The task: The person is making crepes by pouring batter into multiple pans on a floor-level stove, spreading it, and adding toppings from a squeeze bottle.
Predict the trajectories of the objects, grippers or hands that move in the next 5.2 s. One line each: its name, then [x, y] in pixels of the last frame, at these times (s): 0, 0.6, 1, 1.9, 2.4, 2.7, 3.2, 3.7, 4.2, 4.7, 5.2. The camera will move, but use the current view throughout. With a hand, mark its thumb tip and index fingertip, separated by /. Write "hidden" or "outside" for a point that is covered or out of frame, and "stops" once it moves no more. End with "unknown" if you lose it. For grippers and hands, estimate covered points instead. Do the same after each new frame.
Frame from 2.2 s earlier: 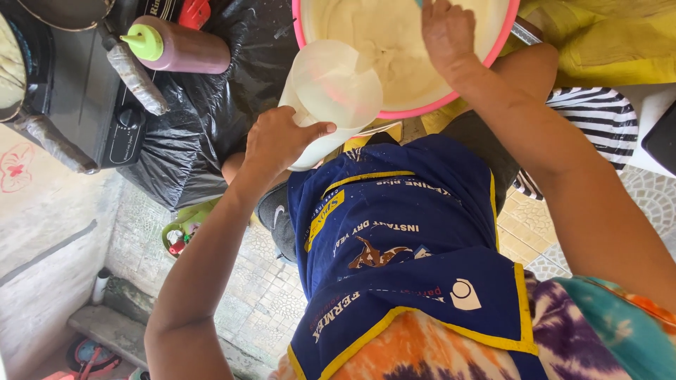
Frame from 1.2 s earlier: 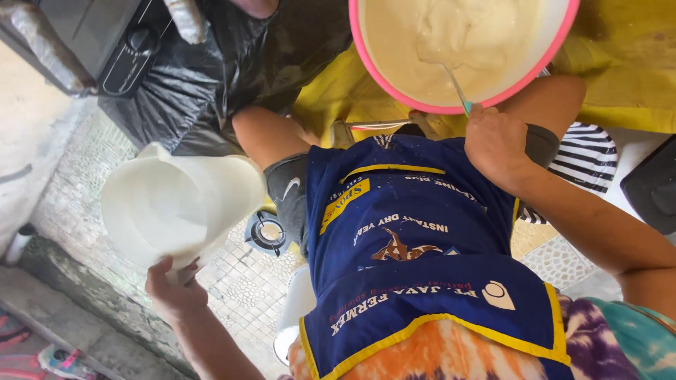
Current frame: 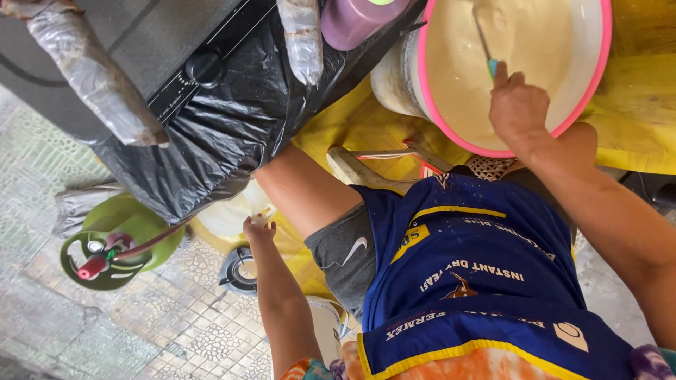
translucent white plastic jug: [232, 211] [250, 218] stops
ladle with green handle: [485, 44] [495, 124] [523, 110] [549, 16] [560, 79] [598, 123] [561, 130] [563, 104] [587, 95] [630, 92] outside
black frying pan with wrapped handle: [301, 37] [301, 37] [301, 37] [301, 37] [301, 37] [301, 37] [302, 25] outside [554, 28] [552, 37] outside
left hand: [249, 218]/[255, 215] [259, 225]/[266, 233] [346, 203]/[344, 186] [440, 206]/[422, 199] [438, 208]/[423, 201] [433, 184]/[427, 155] outside/[295, 23] outside/[274, 17] [467, 143]/[444, 170] [485, 107]/[452, 134] [486, 83]/[462, 119]
right hand: [498, 90]/[503, 64] [537, 172]/[523, 140] [548, 158]/[549, 126] [552, 69]/[552, 49] [558, 138]/[564, 117] [606, 147]/[608, 147] [587, 155]/[574, 160] [595, 129]/[588, 126] [645, 139]/[639, 123] outside outside

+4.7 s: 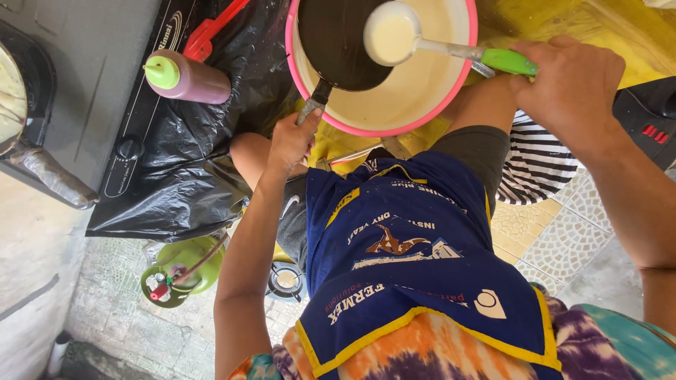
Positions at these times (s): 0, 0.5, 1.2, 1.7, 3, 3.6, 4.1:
ladle with green handle: [446, 49] outside [409, 17] [420, 23] outside outside [555, 6]
black frying pan with wrapped handle: [340, 42] [314, 22] [321, 17] [378, 51] [427, 22] [425, 24] [411, 24]
left hand: [320, 107]/[309, 134] [297, 95]/[301, 123] [338, 106]/[349, 122] [346, 94]/[338, 125] [380, 141]/[377, 152] [369, 138]/[359, 151] [355, 139]/[348, 153]
right hand: [517, 76]/[512, 44] [516, 32]/outside [510, 56]/[479, 30] [489, 64]/[487, 25] [585, 26]/outside [607, 41]/outside [583, 57]/[592, 4]

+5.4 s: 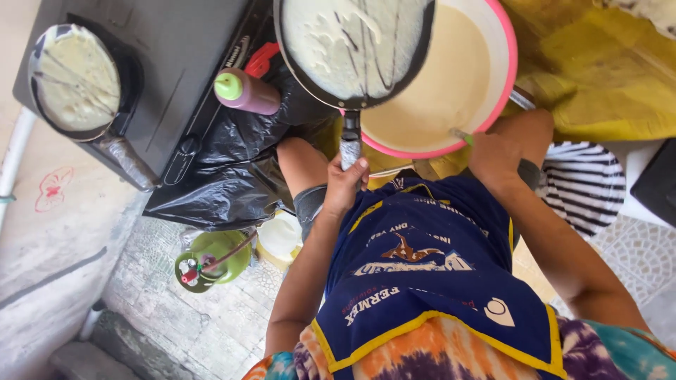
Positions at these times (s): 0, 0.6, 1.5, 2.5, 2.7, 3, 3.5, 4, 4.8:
ladle with green handle: [462, 135] [475, 144] stops
black frying pan with wrapped handle: [354, 40] [352, 86] outside outside stops
black frying pan with wrapped handle: outside outside outside outside outside outside [99, 173] [348, 94] [392, 77]
chocolate squeeze bottle with green cap: [248, 92] [248, 92] [248, 92] [248, 92] [248, 92] [246, 90] [242, 86] [408, 129] [514, 89]
left hand: [366, 158]/[361, 166] [361, 178]/[354, 189] outside [337, 102]/[351, 127] [408, 101]/[410, 97] [392, 130]/[367, 100] [218, 240]/[222, 242] [341, 188]/[338, 203] [363, 177]/[360, 191]
right hand: [473, 147]/[479, 151] [415, 64]/[427, 34] outside [654, 28]/outside outside [393, 91]/[357, 122] [233, 119]/[240, 56] [366, 152]/[381, 97] [465, 91]/[504, 47]

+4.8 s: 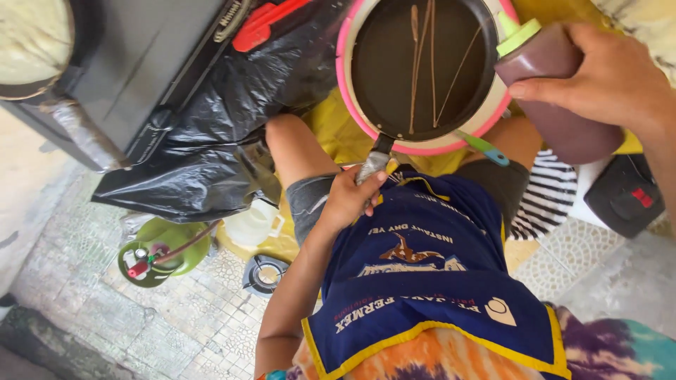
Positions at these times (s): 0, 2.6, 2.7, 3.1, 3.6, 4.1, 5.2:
ladle with green handle: [478, 146] [478, 146] [478, 146] [468, 135] [507, 92] [518, 96] [530, 37]
black frying pan with wrapped handle: [423, 65] hidden outside [368, 29] [381, 57] [415, 39] [390, 4]
chocolate squeeze bottle with green cap: [558, 95] hidden hidden [216, 75] stops
right hand: [511, 92]/[549, 51] outside outside [465, 163]/[478, 137] [553, 124]/[543, 122] [573, 134]/[574, 117] [577, 111]/[591, 74]

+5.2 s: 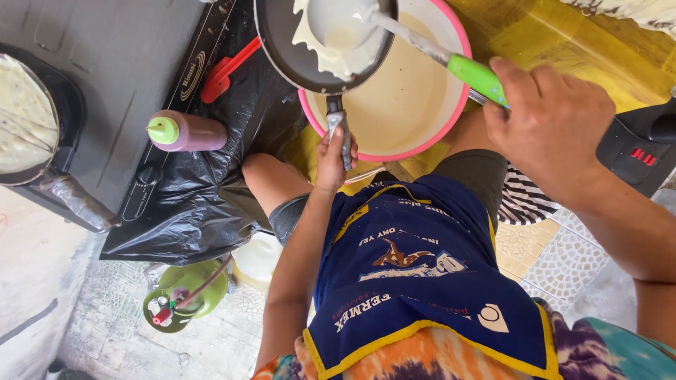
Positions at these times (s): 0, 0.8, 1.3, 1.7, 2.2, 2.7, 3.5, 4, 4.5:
ladle with green handle: [423, 44] [449, 34] [507, 46] [448, 100] [436, 123] [436, 132] [442, 138] stops
black frying pan with wrapped handle: [322, 37] [404, 46] [388, 45] [369, 52] [385, 58] [396, 54] [355, 64] [252, 36] outside
black frying pan with wrapped handle: [23, 118] [23, 118] [23, 118] [23, 118] [23, 118] [23, 118] [23, 118] outside [50, 59]
left hand: [340, 130]/[350, 139] [364, 127]/[353, 148] [353, 134]/[342, 149] [323, 132]/[297, 139] [331, 128]/[301, 142] [334, 119]/[311, 138] [347, 143]/[336, 153] [206, 144]/[220, 156] [73, 182]/[102, 188]
right hand: [501, 95]/[497, 61] [499, 93]/[501, 65] [548, 96]/[550, 77] [480, 123]/[482, 119] [460, 139]/[461, 137] [441, 141]/[461, 149] [307, 197]/[297, 186] [26, 196]/[46, 200] [130, 88]/[113, 98]

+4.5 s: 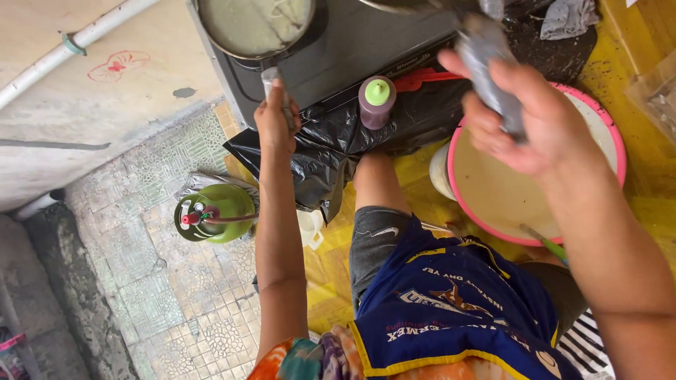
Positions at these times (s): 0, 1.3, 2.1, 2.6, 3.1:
black frying pan with wrapped handle: [256, 19] [286, 23] stops
black frying pan with wrapped handle: [417, 5] [603, 129] outside outside outside
left hand: [278, 82]/[288, 100] [234, 183]/[223, 195] [323, 167]/[313, 167] [355, 178]/[356, 177] [484, 173]/[471, 146]
right hand: [495, 69]/[446, 62] [657, 238]/[625, 208] outside outside outside

